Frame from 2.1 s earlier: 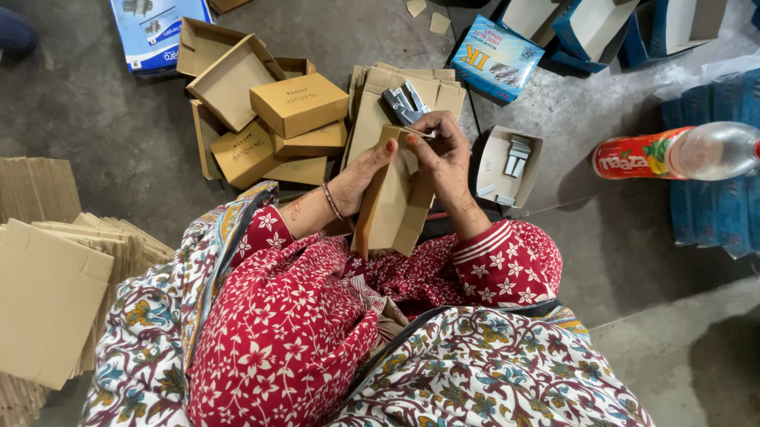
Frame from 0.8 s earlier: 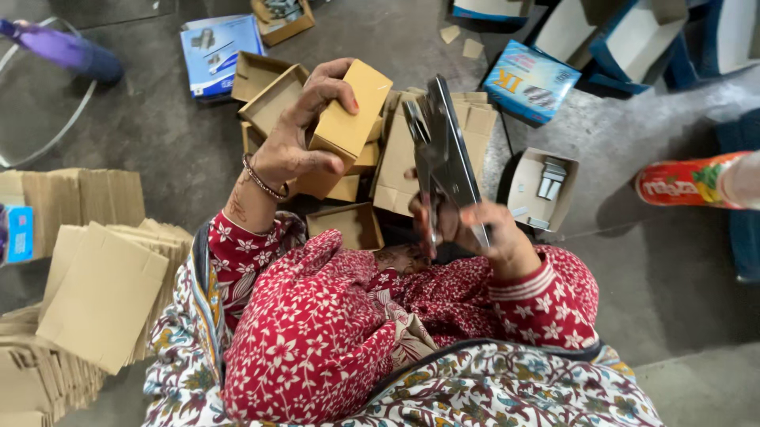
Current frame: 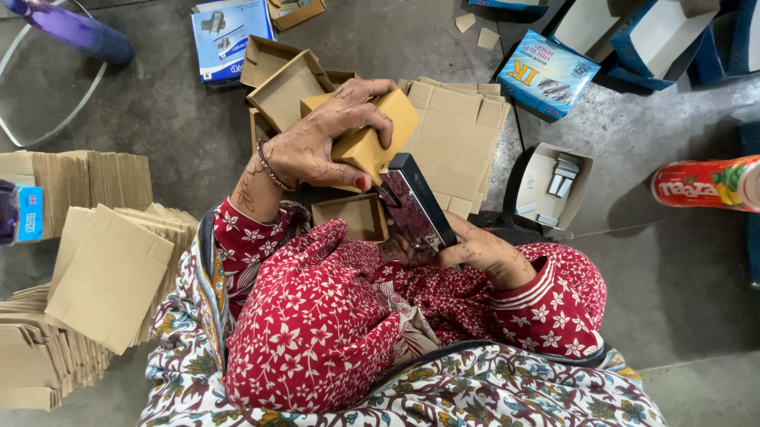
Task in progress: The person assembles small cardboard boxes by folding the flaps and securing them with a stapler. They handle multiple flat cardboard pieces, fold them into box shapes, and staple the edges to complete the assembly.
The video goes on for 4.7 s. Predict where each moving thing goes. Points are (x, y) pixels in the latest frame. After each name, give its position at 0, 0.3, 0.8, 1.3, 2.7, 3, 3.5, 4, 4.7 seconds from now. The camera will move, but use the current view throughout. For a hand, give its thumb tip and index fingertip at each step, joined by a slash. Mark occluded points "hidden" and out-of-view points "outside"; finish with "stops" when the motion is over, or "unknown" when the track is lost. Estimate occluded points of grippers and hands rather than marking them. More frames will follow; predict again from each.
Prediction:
tan cardboard box: (375, 133) (374, 137) (377, 143) (377, 119) (435, 179) (425, 182) (424, 203) (413, 178) (364, 141)
metal plier stapler: (416, 208) (409, 211) (408, 211) (450, 146) hidden hidden (460, 152) (464, 164) (467, 159)
left hand: (370, 192)/(383, 142) (367, 197)/(379, 147) (371, 196)/(388, 132) (371, 192)/(382, 80) (414, 161)/(440, 141) (412, 157)/(420, 123) (423, 154)/(444, 143) (386, 122)/(428, 143) (349, 157)/(366, 107)
right hand: (442, 261)/(408, 214) (417, 260)/(398, 236) (402, 258)/(394, 239) (447, 194)/(455, 159) (513, 151)/(478, 139) (464, 172)/(468, 150) (454, 166)/(471, 167) (465, 155)/(476, 136) (492, 182)/(440, 188)

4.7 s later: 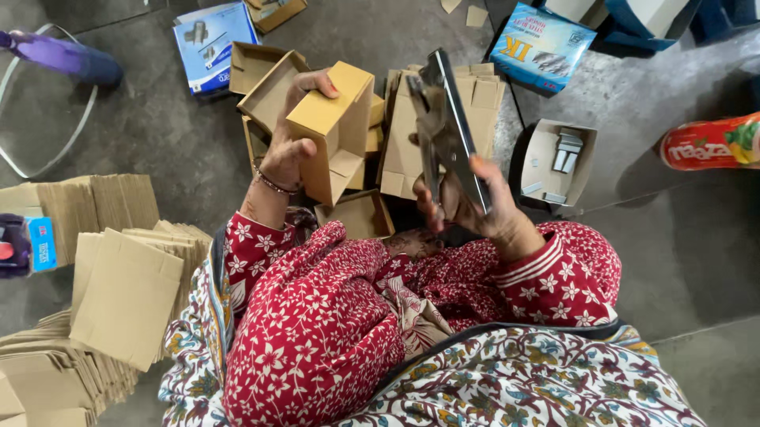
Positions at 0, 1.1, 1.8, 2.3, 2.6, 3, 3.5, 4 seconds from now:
tan cardboard box: (331, 130) (352, 144) (358, 145) (343, 121) (308, 160) (332, 181) stops
metal plier stapler: (446, 136) (407, 180) (391, 205) (387, 189) (463, 133) (477, 119) (472, 108) (472, 105)
left hand: (310, 149)/(327, 91) (339, 192)/(360, 136) (352, 192)/(367, 136) (343, 167)/(342, 116) (349, 175)/(339, 134) (413, 171)/(409, 124) (424, 177)/(425, 134) (415, 175)/(415, 132)
right hand: (476, 158)/(422, 172) (411, 236)/(397, 226) (413, 263)/(379, 227) (398, 236)/(381, 198) (443, 159)/(441, 143) (447, 138)/(453, 123) (444, 128)/(450, 118) (444, 133)/(458, 115)

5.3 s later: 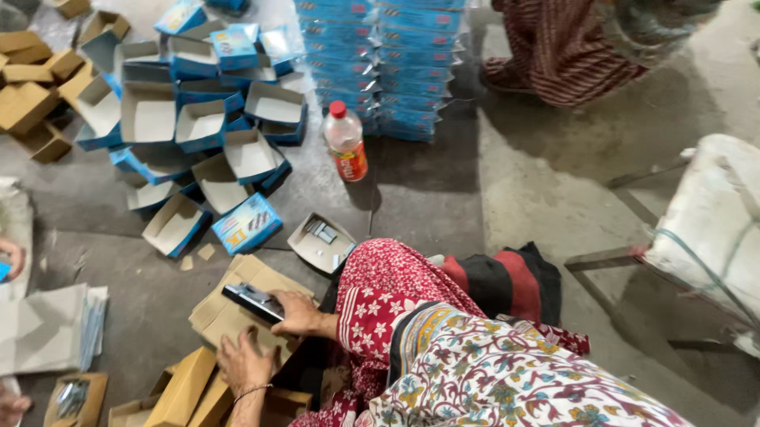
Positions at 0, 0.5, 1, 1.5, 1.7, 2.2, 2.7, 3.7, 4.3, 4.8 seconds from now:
metal plier stapler: (254, 302) (258, 307) (256, 310) (259, 310) (259, 295) hidden hidden (242, 313) stops
tan cardboard box blank: (243, 318) (243, 318) (243, 318) (238, 327) (215, 332) (183, 310) (287, 331) (290, 366) (294, 354) (300, 357)
left hand: (283, 344)/(248, 320) (272, 327)/(240, 302) (259, 326)/(227, 305) (231, 337)/(236, 328) (206, 348)/(212, 334) (167, 351)/(168, 335) (240, 343)/(238, 325) (240, 334)/(235, 317) (250, 324)/(244, 306) (265, 333)/(266, 313)
right hand: (256, 336)/(252, 281) (255, 348)/(253, 286) (253, 350)/(248, 289) (259, 343)/(253, 294) (248, 333)/(247, 276) (249, 329)/(241, 284) (279, 275)/(269, 252) (258, 343)/(257, 318) (250, 315)/(255, 304) (264, 322)/(263, 310)

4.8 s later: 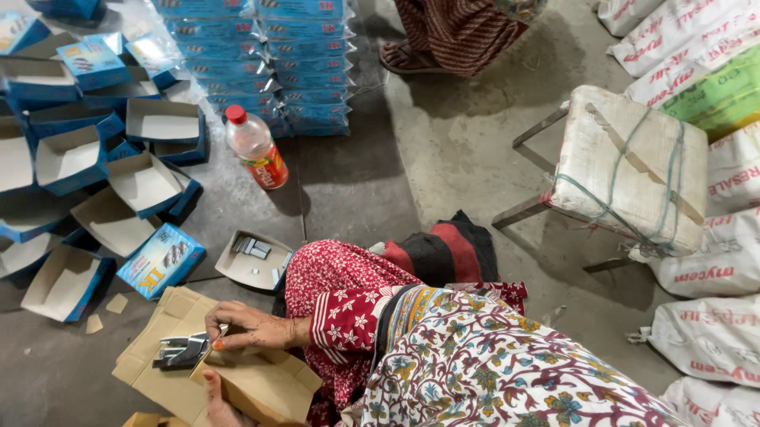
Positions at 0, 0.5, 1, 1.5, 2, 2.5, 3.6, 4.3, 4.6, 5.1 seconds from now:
metal plier stapler: (184, 351) (186, 352) (207, 334) (211, 325) (219, 354) (224, 364) (214, 381) (170, 356) (149, 344) (149, 344)
tan cardboard box blank: (261, 380) (165, 413) outside outside (80, 410) (93, 403) (69, 410) (122, 369) (169, 370) (195, 391)
left hand: (212, 366)/(209, 344) outside/(125, 387) outside/(80, 413) outside/(68, 418) (153, 420)/(113, 402) (177, 407)/(124, 392) (144, 414)/(95, 404) (142, 404)/(133, 365) (185, 391)/(163, 345) (190, 402)/(168, 380)
right hand: (203, 353)/(200, 340) (125, 354)/(121, 331) (220, 351)/(197, 317) (198, 320)/(182, 355) (239, 350)/(220, 374) (249, 365)/(245, 378) (236, 386)/(211, 392) (155, 331)/(144, 326) (161, 351)/(159, 352) (188, 350)/(172, 353)

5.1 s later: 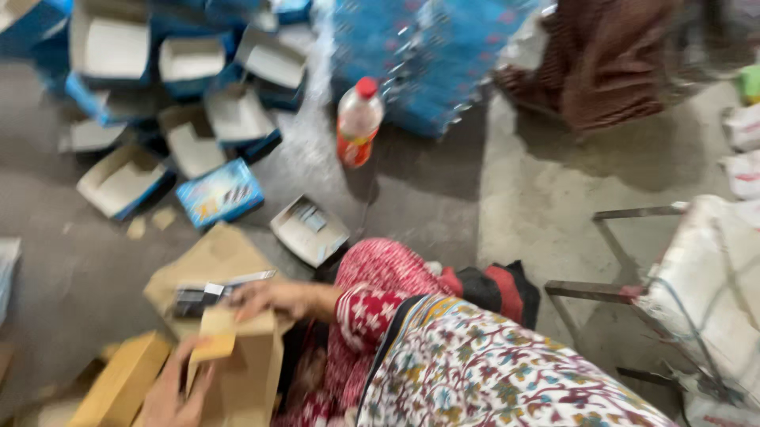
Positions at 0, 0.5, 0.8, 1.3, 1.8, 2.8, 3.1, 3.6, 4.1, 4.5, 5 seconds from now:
metal plier stapler: (208, 297) (208, 297) (208, 297) (208, 297) (219, 301) (227, 340) (233, 346) (230, 391) (243, 382) (223, 314) (233, 289)
tan cardboard box blank: (235, 370) (246, 354) (248, 362) (265, 359) (228, 372) (151, 381) (165, 381) (155, 391) (164, 388) outside outside
left hand: (213, 368)/(199, 336) (221, 356)/(201, 330) (222, 354)/(190, 332) (200, 350)/(228, 321) (155, 372)/(198, 333) (183, 407)/(153, 369) (207, 405)/(170, 367) (194, 406)/(163, 371) (196, 408)/(174, 369) (151, 425)/(88, 425) outside/(132, 424)
right hand: (235, 319)/(214, 312) (242, 314)/(224, 297) (242, 333)/(232, 319) (245, 323)/(249, 310) (251, 308)/(243, 273) (281, 345)/(243, 362) (292, 362)/(260, 369) (303, 394)/(245, 415) (286, 415)/(283, 406) (262, 338)/(241, 293) (268, 306)/(244, 259)

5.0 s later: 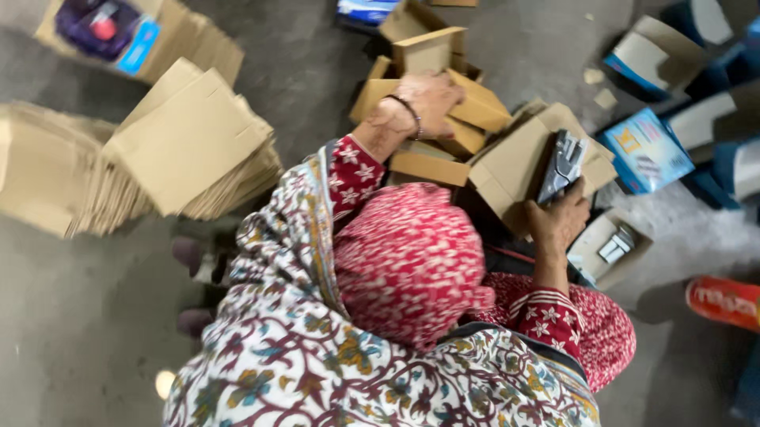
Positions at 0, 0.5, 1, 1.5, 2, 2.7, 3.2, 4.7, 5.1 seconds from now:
metal plier stapler: (560, 168) (552, 179) (547, 188) (544, 190) (541, 198) hidden hidden hidden hidden
tan cardboard box blank: (392, 102) (389, 128) stops
bunch of flat cardboard sheets: (188, 138) (188, 138) (162, 154) (156, 153) (143, 177) (576, 217) (577, 191) (541, 187) (589, 201)
left hand: (450, 135)/(453, 101) (344, 153)/(335, 117) (228, 169)/(205, 136) (209, 158)/(192, 142) (116, 112)/(106, 83) (478, 203)/(514, 207) (469, 192)/(491, 191) (483, 197)/(503, 161) (506, 161)/(525, 123)
right hand: (529, 201)/(588, 174) (518, 207)/(570, 180) (530, 208)/(552, 190) (510, 216)/(550, 194) (518, 219)/(551, 201) (592, 247)/(586, 233) (581, 231)/(581, 228) (550, 238)/(549, 233) (589, 242)/(595, 234)

